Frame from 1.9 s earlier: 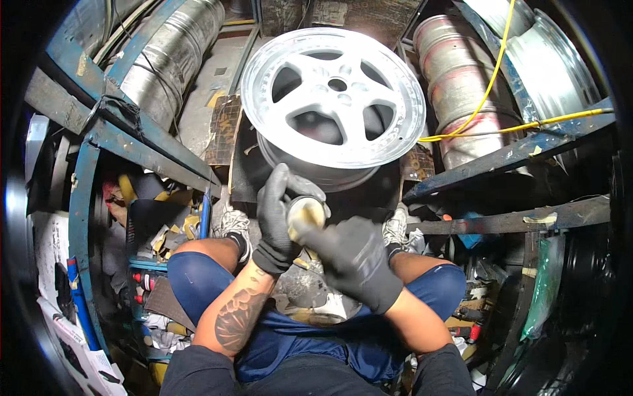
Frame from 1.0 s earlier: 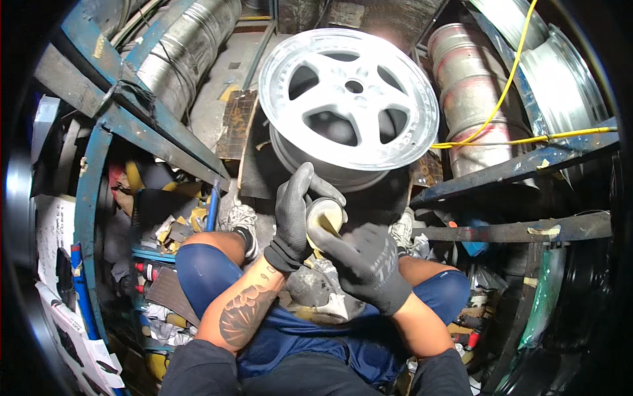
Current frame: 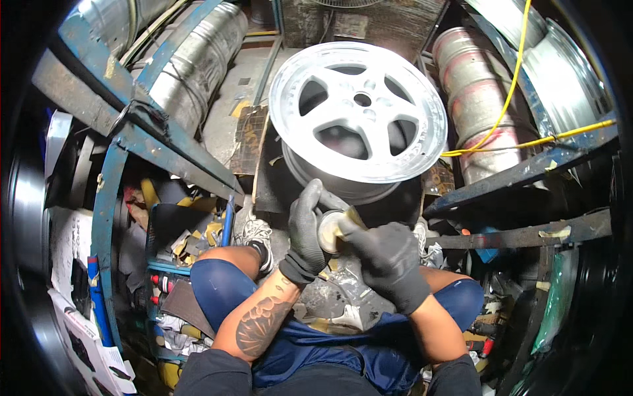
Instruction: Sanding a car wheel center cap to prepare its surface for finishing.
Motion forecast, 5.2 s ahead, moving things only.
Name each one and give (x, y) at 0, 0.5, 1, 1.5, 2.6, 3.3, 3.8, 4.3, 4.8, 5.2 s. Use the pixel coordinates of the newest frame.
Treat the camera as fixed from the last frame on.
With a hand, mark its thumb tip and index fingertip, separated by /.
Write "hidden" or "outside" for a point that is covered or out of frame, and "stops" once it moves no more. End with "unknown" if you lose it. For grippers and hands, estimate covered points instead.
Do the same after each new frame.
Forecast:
folded yellow and gray sandpaper: (349, 220) (350, 218) (393, 220) (384, 228) (355, 241) (344, 235) (349, 232) (350, 241) (354, 247) (329, 250)
left hand: (309, 185)/(339, 213) (312, 181)/(335, 206) (306, 182)/(327, 205) (319, 189)/(345, 191) (322, 182)/(345, 184) (322, 184)/(336, 202) (325, 188)/(335, 206) (320, 188)/(330, 207) (313, 187)/(329, 205) (308, 188)/(320, 202)
right hand: (356, 256)/(334, 230) (353, 256)/(333, 229) (378, 238)/(378, 213) (382, 233)/(377, 220) (361, 257)/(354, 220) (357, 253)/(340, 224) (364, 246)/(344, 220) (365, 249)/(340, 227) (364, 253)/(342, 230) (350, 259)/(324, 235)

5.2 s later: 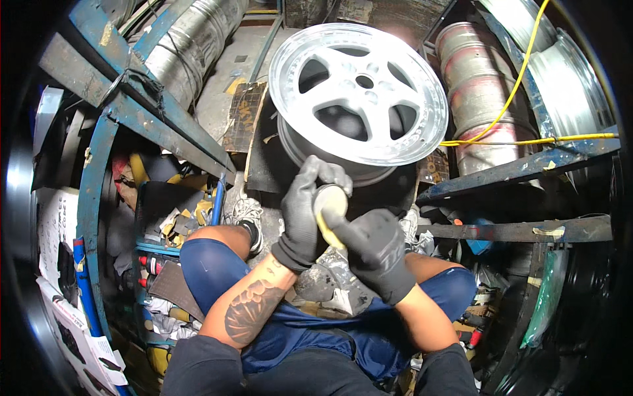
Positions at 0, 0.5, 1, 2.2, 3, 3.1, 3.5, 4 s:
folded yellow and gray sandpaper: (328, 231) (334, 226) (347, 216) (417, 200) (334, 212) (332, 213) (323, 209) (339, 206)
left hand: (311, 165)/(321, 181) (317, 166)/(327, 184) (321, 167)/(330, 188) (314, 156)/(318, 182) (303, 159)/(319, 180) (303, 159)/(319, 180) (311, 158)/(325, 180) (325, 160)/(339, 183)
right hand: (349, 241)/(325, 215) (352, 237)/(333, 208) (354, 236)/(339, 202) (403, 224)/(395, 204) (339, 228)/(340, 201) (338, 232)/(331, 205) (339, 234)/(325, 207) (351, 236)/(335, 206)

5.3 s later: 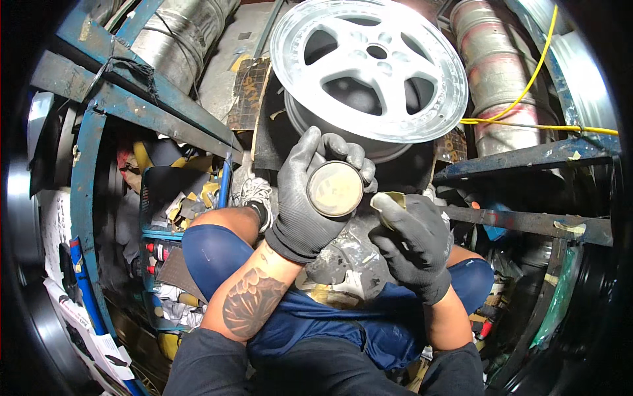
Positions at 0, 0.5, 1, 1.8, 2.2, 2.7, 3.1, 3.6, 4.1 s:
round wheel center cap: (335, 189) (338, 189) (342, 196) (324, 196) (327, 199) (360, 194) (355, 193) (357, 187) (367, 191)
folded yellow and gray sandpaper: (390, 202) (347, 212) (338, 219) (399, 185) (404, 213) (414, 203) (413, 204) (380, 204) (373, 210)
left hand: (311, 129)/(338, 152) (316, 137)/(337, 165) (332, 140)/(340, 170) (308, 135)/(319, 170) (302, 139)/(333, 168) (335, 158)/(367, 176) (327, 156)/(361, 168) (334, 169)/(361, 166) (342, 166)/(375, 162)
right hand: (371, 233)/(372, 201) (370, 239)/(346, 205) (367, 237)/(342, 207) (390, 221)/(393, 197) (394, 224)/(381, 221) (399, 211)/(391, 203) (402, 203)/(393, 200) (375, 212)/(381, 177) (372, 217)/(374, 202)

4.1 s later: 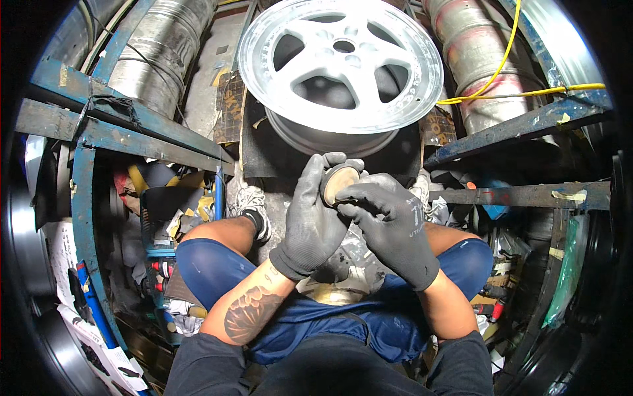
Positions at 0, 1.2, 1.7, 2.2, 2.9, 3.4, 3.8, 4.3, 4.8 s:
folded yellow and gray sandpaper: (348, 203) (354, 193) (358, 192) (356, 191) (348, 207) (355, 205) (355, 193) (364, 190) (365, 206)
left hand: (312, 165)/(345, 156) (313, 158)/(343, 151) (320, 162)/(347, 152) (327, 168)/(349, 155) (309, 167)/(341, 158) (332, 173)/(354, 163) (322, 165)/(352, 157) (343, 183)/(354, 161) (320, 164)/(349, 157)
right hand: (349, 210)/(348, 195) (340, 193)/(348, 194) (342, 189)/(347, 188) (340, 183)/(344, 182) (338, 212)/(346, 198) (339, 206)/(349, 199) (338, 194)/(349, 192) (346, 193)/(353, 185) (347, 207)/(356, 200)

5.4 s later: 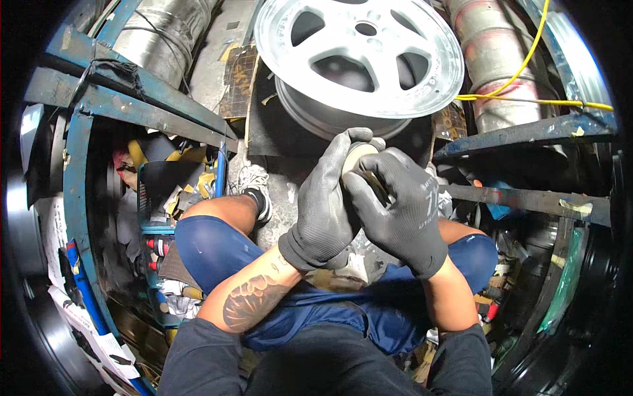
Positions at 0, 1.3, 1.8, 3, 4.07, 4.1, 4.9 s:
round wheel center cap: (358, 160) (361, 161) (364, 167) (362, 164) (343, 166) (343, 165) (351, 171)
left hand: (335, 140)/(368, 137) (341, 140)/(372, 139) (347, 147)/(375, 144) (351, 154)/(373, 143) (354, 171)/(355, 140) (341, 157)/(354, 140) (366, 180)/(366, 147)
right hand: (353, 179)/(362, 171) (361, 178)/(368, 175) (361, 184)/(367, 177) (360, 180)/(365, 175) (378, 175)/(376, 139) (379, 174)/(376, 140) (357, 196)/(359, 179)

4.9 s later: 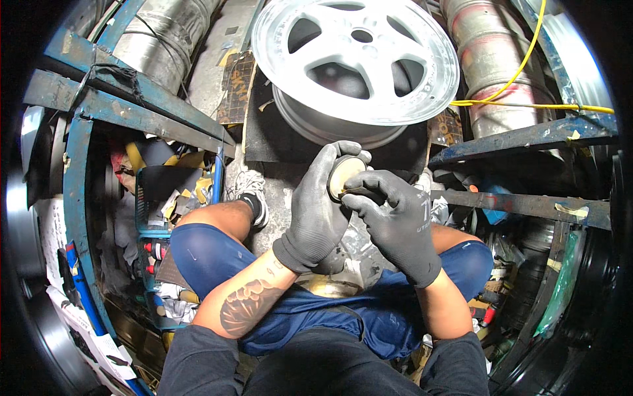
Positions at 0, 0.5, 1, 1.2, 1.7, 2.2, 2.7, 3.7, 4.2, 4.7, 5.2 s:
round wheel center cap: (346, 178) (349, 183) (353, 186) (357, 183) (358, 178) (359, 183) (358, 180) (361, 177) (358, 184) stops
folded yellow and gray sandpaper: (360, 193) (364, 196) (371, 190) (371, 189) (370, 187) hidden hidden (371, 185) (373, 189) (374, 193) (376, 198)
left hand: (360, 187)/(361, 154) (358, 186)/(363, 158) (358, 200)/(368, 166) (361, 195)/(369, 162) (364, 193)/(371, 161) (364, 203)/(378, 166) (367, 188)/(382, 165) (370, 201)/(380, 162) (365, 182)/(381, 165) (368, 192)/(379, 162) (373, 198)/(385, 164)
right hand: (351, 202)/(354, 186) (350, 204)/(359, 191) (355, 196)/(360, 192) (359, 194)/(362, 195) (353, 194)/(365, 197) (359, 194)/(367, 190) (362, 190)/(367, 190) (363, 192)/(369, 189) (364, 193)/(372, 189) (362, 190)/(364, 188) (362, 199)/(371, 190)

